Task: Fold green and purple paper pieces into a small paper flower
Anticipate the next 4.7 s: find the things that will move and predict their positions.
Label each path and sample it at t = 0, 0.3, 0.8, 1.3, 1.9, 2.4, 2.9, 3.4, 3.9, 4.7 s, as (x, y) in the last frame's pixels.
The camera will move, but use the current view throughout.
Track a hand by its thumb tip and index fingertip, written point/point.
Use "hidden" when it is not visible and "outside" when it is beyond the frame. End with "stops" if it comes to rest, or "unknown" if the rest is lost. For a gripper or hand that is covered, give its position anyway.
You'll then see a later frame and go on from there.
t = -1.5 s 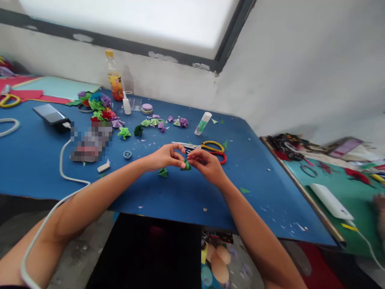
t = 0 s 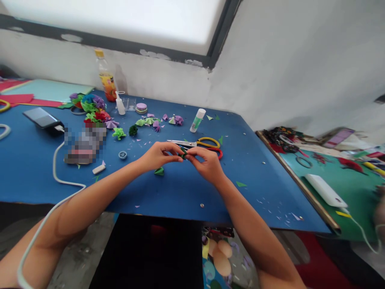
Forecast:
left hand: (184, 160)/(182, 155) (183, 159)/(181, 157) (178, 153)/(182, 154) (183, 153)/(184, 152) (183, 154)/(186, 154) (181, 151)/(184, 150) (180, 154)/(182, 152) (181, 151)/(182, 152) (185, 155)/(182, 154) (183, 154)/(186, 152)

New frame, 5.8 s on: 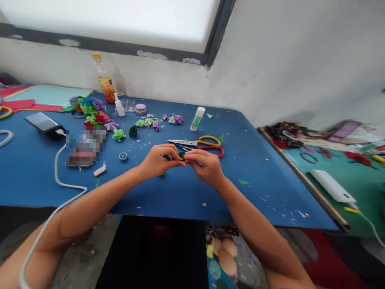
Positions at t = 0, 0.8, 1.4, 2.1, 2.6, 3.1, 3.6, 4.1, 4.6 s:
left hand: (188, 164)/(179, 163) (185, 156)/(181, 149) (181, 150)/(184, 147) (181, 152)/(184, 154) (181, 154)/(183, 153) (184, 158)/(184, 155) (183, 159)/(184, 155) (178, 155)/(183, 154) (184, 158)/(183, 156)
right hand: (187, 158)/(182, 160) (192, 154)/(187, 153) stops

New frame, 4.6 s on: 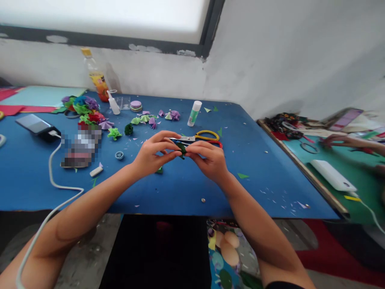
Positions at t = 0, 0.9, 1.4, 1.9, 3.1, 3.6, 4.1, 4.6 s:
folded green paper piece: (182, 149) (183, 150) (181, 154) (183, 150) (182, 156) (183, 165) (182, 157) (182, 159)
left hand: (180, 154)/(179, 152) (179, 152)/(185, 150) (185, 162)/(180, 158) (181, 152)/(176, 149) (183, 161)/(180, 159) (183, 164)/(181, 164) (181, 155)/(180, 157) (179, 153)/(180, 158)
right hand: (186, 153)/(183, 152) (186, 151)/(183, 151) (185, 153)/(180, 155) (190, 150)/(183, 149) (186, 155)/(180, 157) (186, 156)/(180, 159) (180, 155)/(176, 147) (182, 149)/(180, 148)

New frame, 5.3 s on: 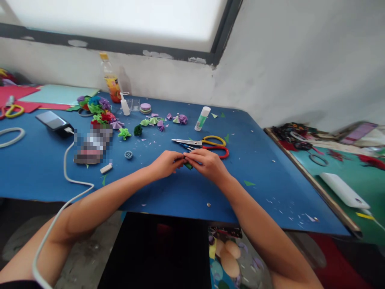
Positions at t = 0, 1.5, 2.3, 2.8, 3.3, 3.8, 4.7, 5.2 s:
folded green paper piece: (188, 165) (188, 160) (191, 158) (190, 156) (190, 156) (184, 160) (190, 157) (189, 158)
folded green paper piece: hidden (181, 187) (187, 162) (188, 156) (186, 162) hidden hidden hidden
left hand: (185, 160)/(184, 167) (178, 180)/(180, 173) (186, 158)/(188, 158) (183, 156)/(184, 156) (180, 158)/(183, 159) (182, 154)/(180, 154) (186, 154)/(188, 160) (185, 156)/(185, 162)
right hand: (188, 158)/(182, 155) (185, 154)/(183, 154) (190, 149)/(189, 148) (188, 149)/(187, 148) (191, 147)/(189, 147) (184, 153)/(182, 151) (190, 148)/(188, 146) (189, 148)/(189, 152)

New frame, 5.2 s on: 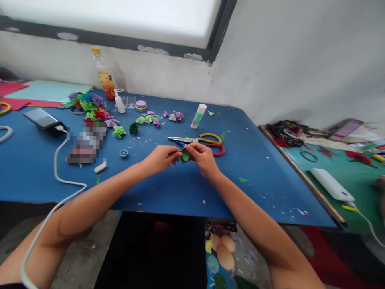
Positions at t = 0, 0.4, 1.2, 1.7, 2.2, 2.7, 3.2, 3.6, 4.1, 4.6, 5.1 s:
left hand: (181, 154)/(181, 160) (180, 153)/(179, 159) (182, 153)/(184, 156) (182, 150)/(184, 154) (180, 150)/(184, 150) (183, 151)/(183, 153) (182, 156)/(181, 157) (179, 154)/(183, 154) (181, 156)/(180, 157) stops
right hand: (185, 145)/(185, 149) (185, 151)/(180, 147) (185, 148)/(183, 147) (185, 148)/(183, 146) (185, 150)/(182, 152) (185, 150)/(182, 151) (181, 152)/(177, 155) (181, 152)/(178, 153) (179, 156)/(177, 156) (182, 157)/(175, 156) (182, 155)/(177, 154)

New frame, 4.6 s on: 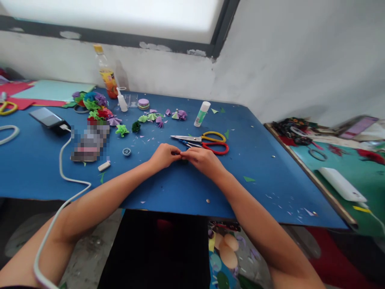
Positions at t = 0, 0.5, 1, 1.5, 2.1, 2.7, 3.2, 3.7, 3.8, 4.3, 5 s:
folded green paper piece: (185, 159) (186, 160) (182, 173) (189, 150) (192, 151) (190, 158) (182, 155) (183, 158) stops
left hand: (181, 155)/(183, 157) (184, 156)/(183, 158) (184, 170)/(179, 171) (190, 156)/(183, 150) (188, 151)/(191, 150) (191, 158)/(190, 158) (179, 154)/(182, 154) (180, 158)/(183, 154) (180, 158)/(183, 153) (182, 157)/(183, 155) (181, 159)/(185, 149)
right hand: (185, 155)/(179, 155) (186, 154)/(180, 153) (184, 165)/(180, 167) (196, 146)/(191, 148) (199, 145)/(193, 148) (194, 149)/(188, 152) (187, 153)/(183, 153) (186, 155)/(184, 155) (186, 156)/(184, 157) stops

